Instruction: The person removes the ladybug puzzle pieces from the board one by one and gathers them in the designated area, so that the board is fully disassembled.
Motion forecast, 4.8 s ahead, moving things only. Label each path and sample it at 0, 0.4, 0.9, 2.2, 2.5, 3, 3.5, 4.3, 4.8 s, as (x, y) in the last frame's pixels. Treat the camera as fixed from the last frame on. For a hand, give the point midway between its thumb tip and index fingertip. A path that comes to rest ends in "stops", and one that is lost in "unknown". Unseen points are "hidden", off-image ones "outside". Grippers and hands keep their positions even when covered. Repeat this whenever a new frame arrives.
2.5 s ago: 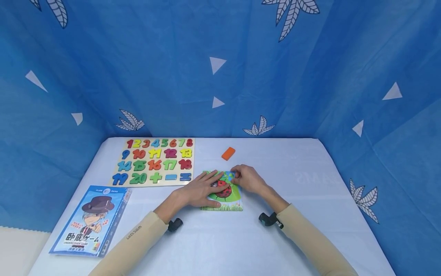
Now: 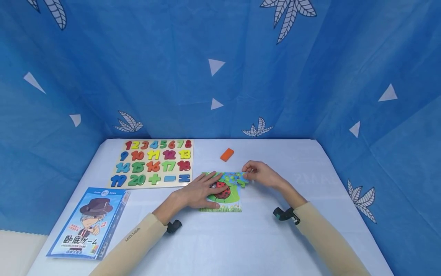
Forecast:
blue and green jigsaw piece: (242, 179) (253, 179) (266, 180) (271, 179) stops
right hand: (243, 175) (254, 176) (268, 177) (273, 176) (274, 175) (274, 175) (274, 175) (246, 177) (228, 184)

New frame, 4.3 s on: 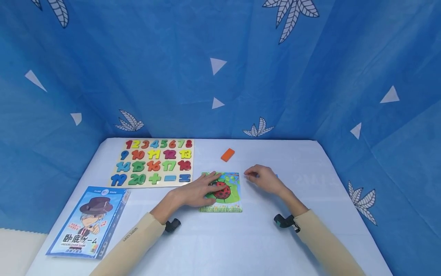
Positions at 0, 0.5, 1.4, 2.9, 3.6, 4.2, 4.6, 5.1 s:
right hand: (246, 178) (229, 184) (227, 183) (227, 181) (224, 179) (223, 179) (222, 180) (227, 177)

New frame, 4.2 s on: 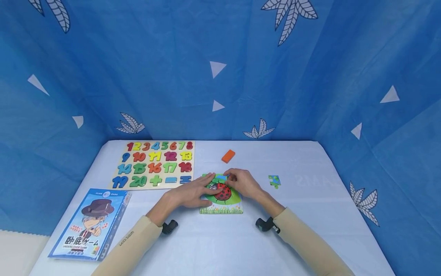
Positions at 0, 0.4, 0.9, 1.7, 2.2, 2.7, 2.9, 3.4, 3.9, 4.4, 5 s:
red, green and blue jigsaw piece: (220, 179) (221, 180) (224, 179) (234, 180) (244, 174) (249, 174) (251, 175) (255, 177) (257, 180) (260, 180) (261, 181)
right hand: (224, 180) (222, 182) (227, 179) (237, 176) (245, 171) (251, 171) (252, 171) (257, 174) (259, 176) stops

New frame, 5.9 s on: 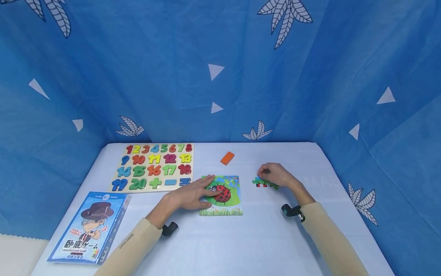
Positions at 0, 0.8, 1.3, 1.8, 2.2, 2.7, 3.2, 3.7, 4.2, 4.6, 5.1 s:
right hand: (259, 177) (227, 185) (218, 188) (215, 189) stops

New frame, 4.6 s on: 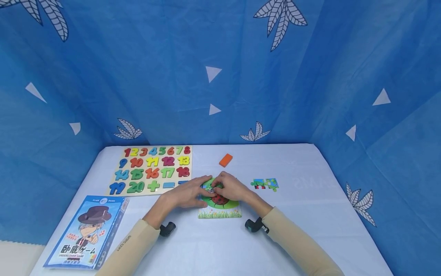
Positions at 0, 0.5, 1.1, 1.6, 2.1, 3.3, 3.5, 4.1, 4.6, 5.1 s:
green jigsaw piece with ladybug eye: (208, 186) (208, 185) (208, 185) (210, 185) (215, 183) (242, 182) (243, 183) stops
right hand: (211, 191) (212, 190) (210, 185) (209, 185) (217, 180) (239, 178) (241, 179) (245, 180) stops

